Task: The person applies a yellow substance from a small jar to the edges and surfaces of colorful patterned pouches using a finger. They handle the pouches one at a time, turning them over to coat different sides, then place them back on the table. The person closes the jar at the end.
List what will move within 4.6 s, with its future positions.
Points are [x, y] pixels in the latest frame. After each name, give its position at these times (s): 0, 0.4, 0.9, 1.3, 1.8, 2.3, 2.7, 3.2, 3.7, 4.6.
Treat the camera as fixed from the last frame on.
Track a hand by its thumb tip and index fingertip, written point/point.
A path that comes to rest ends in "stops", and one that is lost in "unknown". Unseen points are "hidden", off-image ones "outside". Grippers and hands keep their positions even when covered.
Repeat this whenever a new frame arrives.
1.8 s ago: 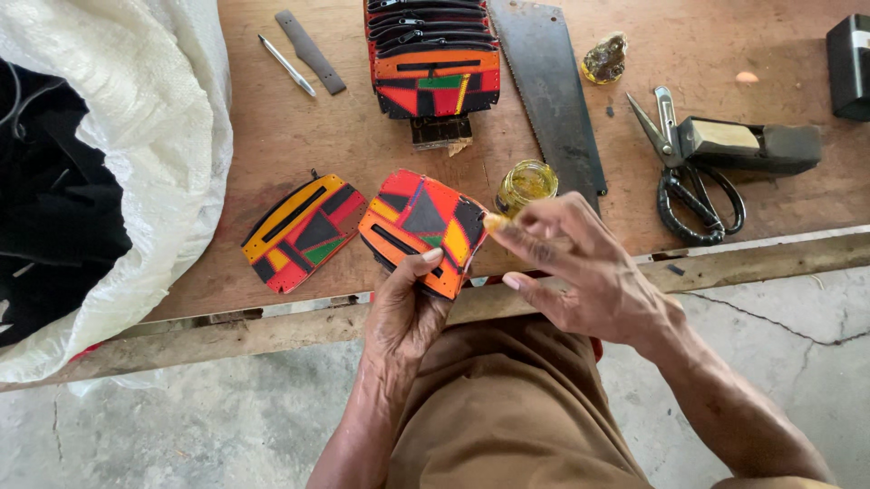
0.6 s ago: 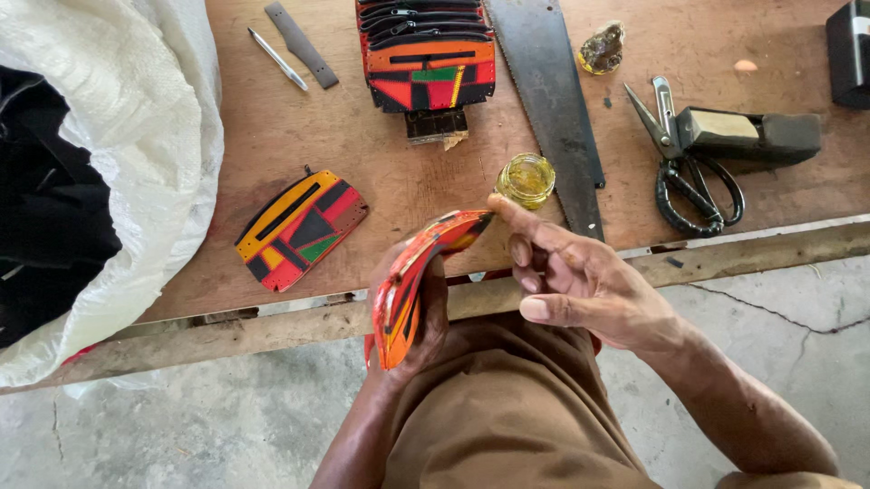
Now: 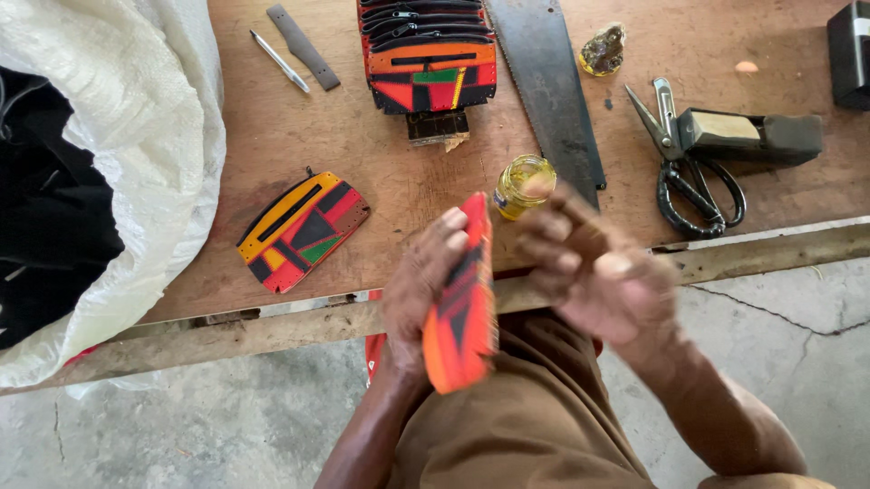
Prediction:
red and orange patchwork pouch: [461, 295] [359, 234] [395, 237] [400, 232] [420, 236] [420, 230] [425, 227] [425, 224] [417, 233] [418, 233]
left hand: [474, 277]/[465, 233] [382, 254]/[374, 228] [410, 255]/[396, 226] [419, 255]/[413, 219] [430, 258]/[433, 226] [428, 248]/[435, 226] [429, 240]/[433, 227] [431, 237]/[438, 223] [425, 250]/[425, 226] [424, 251]/[413, 220]
right hand: [616, 263]/[542, 191] [539, 235]/[515, 190] [549, 230]/[521, 191] [646, 158]/[716, 65] [507, 315]/[485, 211] [497, 292]/[467, 257] [513, 261]/[469, 244] [521, 258]/[468, 251] [556, 217]/[546, 169] [567, 223]/[534, 179]

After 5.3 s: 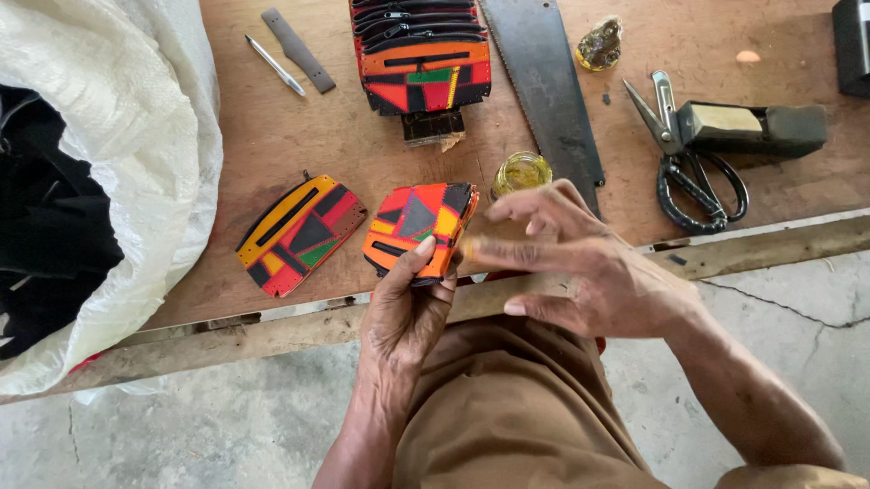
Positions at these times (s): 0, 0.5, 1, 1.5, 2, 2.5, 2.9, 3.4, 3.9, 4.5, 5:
red and orange patchwork pouch: [421, 230] [417, 230] [389, 230] [387, 229] [382, 226] [388, 227] [387, 230] [381, 227] [395, 211] [353, 289] [354, 294]
left hand: [423, 242]/[424, 223] [421, 240]/[422, 221] [422, 252]/[406, 224] [423, 255]/[408, 225] [419, 251]/[406, 224] [425, 250]/[414, 225] [425, 247]/[412, 227] [418, 245]/[405, 222] [401, 244]/[399, 225] [357, 236]/[361, 255] [361, 244]/[368, 262]
right hand: [511, 316]/[472, 250] [482, 303]/[450, 269] [506, 272]/[489, 212] [510, 289]/[482, 243] [507, 301]/[463, 262] [504, 273]/[471, 253] [515, 288]/[472, 274] [520, 296]/[466, 280] [560, 219]/[544, 192] [520, 314]/[502, 254] [502, 351]/[468, 301]

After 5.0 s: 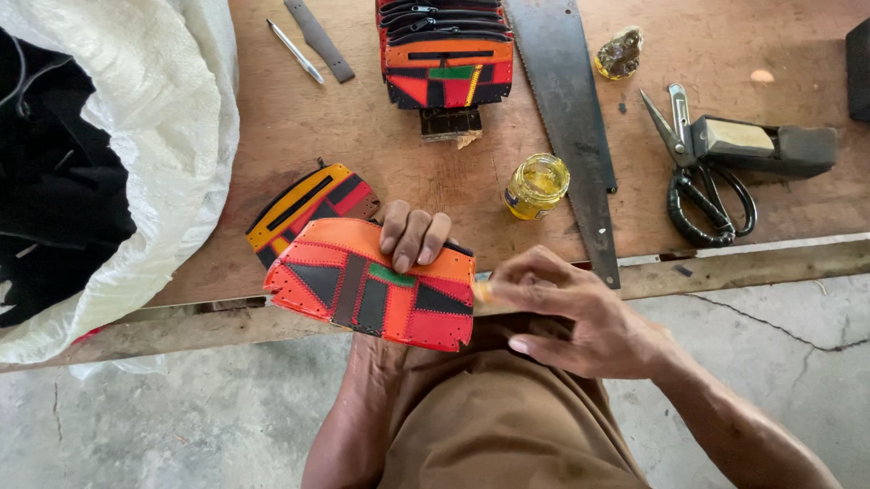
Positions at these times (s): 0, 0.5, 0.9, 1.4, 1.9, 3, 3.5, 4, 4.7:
red and orange patchwork pouch: [371, 283] [366, 281] [360, 270] [357, 265] [328, 204] [467, 84] [465, 80] [451, 88] [451, 88]
yellow and red patchwork pouch: [309, 209] [309, 209] [309, 209] [309, 209] [309, 209] [309, 209] [309, 209] [309, 209] [447, 250]
left hand: [381, 232]/[387, 251] [368, 221]/[371, 245] [363, 203]/[368, 240] [355, 203]/[361, 231] [272, 198]/[324, 169] [471, 76]/[480, 40] [447, 51]/[459, 40] [388, 116]/[387, 86] [435, 235]/[428, 211]
right hand: [514, 349]/[483, 297] [504, 363]/[465, 320] [500, 317]/[476, 295] [502, 341]/[468, 320] [508, 336]/[467, 318] [530, 334]/[493, 305] [530, 335]/[495, 305] [530, 318]/[506, 291] [486, 321]/[520, 180]

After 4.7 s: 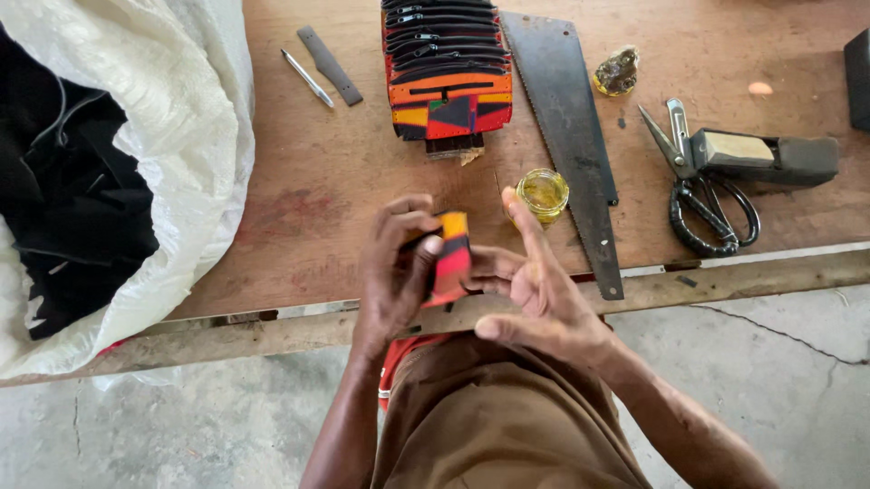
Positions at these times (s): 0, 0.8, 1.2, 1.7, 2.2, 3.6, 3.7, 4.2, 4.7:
yellow and red patchwork pouch: [444, 258] [418, 242] [433, 248] [453, 259] [467, 273] [461, 261] [463, 267] [434, 272] [424, 265]
left hand: [437, 247]/[429, 224] [422, 257]/[410, 254] [430, 265]/[416, 254] [446, 266]/[456, 214] [459, 277]/[467, 222] [460, 278]/[455, 217] [457, 279]/[460, 218] [463, 283]/[466, 233] [457, 283]/[471, 233]
right hand: [484, 324]/[514, 192] [564, 238]/[530, 213] [562, 241]/[518, 208] [662, 192]/[718, 82] [520, 357]/[500, 236] [510, 327]/[478, 308] [511, 317]/[483, 282] [524, 297]/[505, 246] [525, 296]/[502, 264]

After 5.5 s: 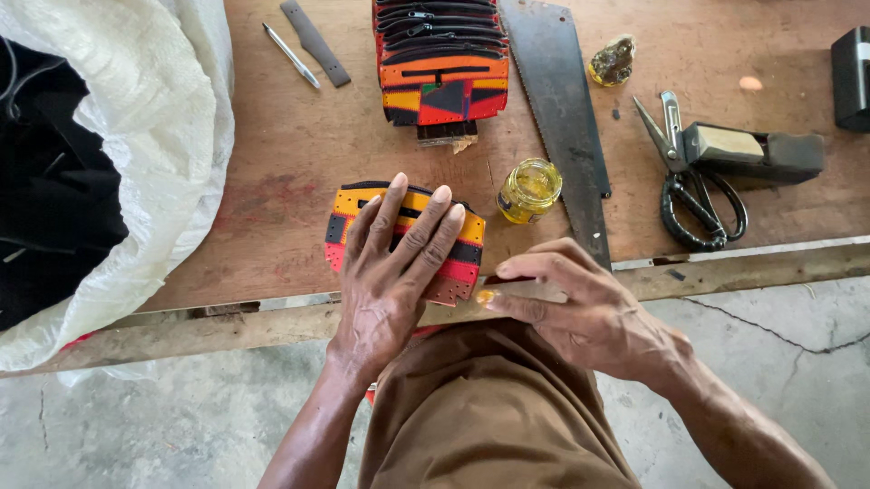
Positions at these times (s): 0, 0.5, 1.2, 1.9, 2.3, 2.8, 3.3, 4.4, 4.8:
yellow and red patchwork pouch: [405, 244] [399, 246] [407, 241] [408, 308] [410, 309] [404, 301] [406, 297] [398, 279] [444, 302]
left hand: [439, 263]/[458, 210] [424, 257]/[448, 201] [403, 245]/[396, 229] [448, 299]/[448, 279] [456, 301]/[458, 280] [447, 291]/[444, 276] [443, 282]/[443, 271] [426, 255]/[424, 245] [425, 269]/[433, 252]
right hand: [523, 304]/[483, 292] [519, 291]/[486, 251] [563, 227]/[557, 192] [531, 343]/[498, 261] [538, 348]/[506, 300] [530, 331]/[498, 300] [525, 294]/[482, 277] [527, 335]/[485, 314] [486, 323]/[513, 215]

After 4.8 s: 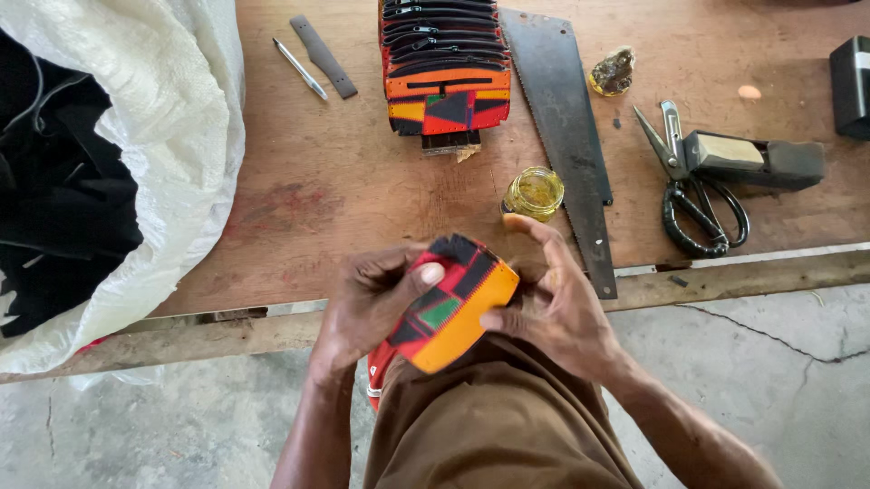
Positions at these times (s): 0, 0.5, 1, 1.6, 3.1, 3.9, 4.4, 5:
yellow and red patchwork pouch: [447, 303] [469, 305] [456, 292] [459, 268] [437, 311] [448, 294] [453, 302] [450, 308]
left hand: [429, 270]/[437, 253] [466, 299]/[472, 262] [459, 283]/[463, 259] [439, 279]/[449, 249] [428, 287]/[443, 262] [445, 295]/[450, 258] [455, 299]/[460, 261] [447, 298]/[454, 259]
right hand: [490, 324]/[517, 218] [510, 274]/[544, 184] [493, 287]/[500, 231] [496, 324]/[505, 220] [578, 228]/[553, 185] [537, 338]/[510, 219] [528, 340]/[497, 226] [519, 335]/[490, 241]

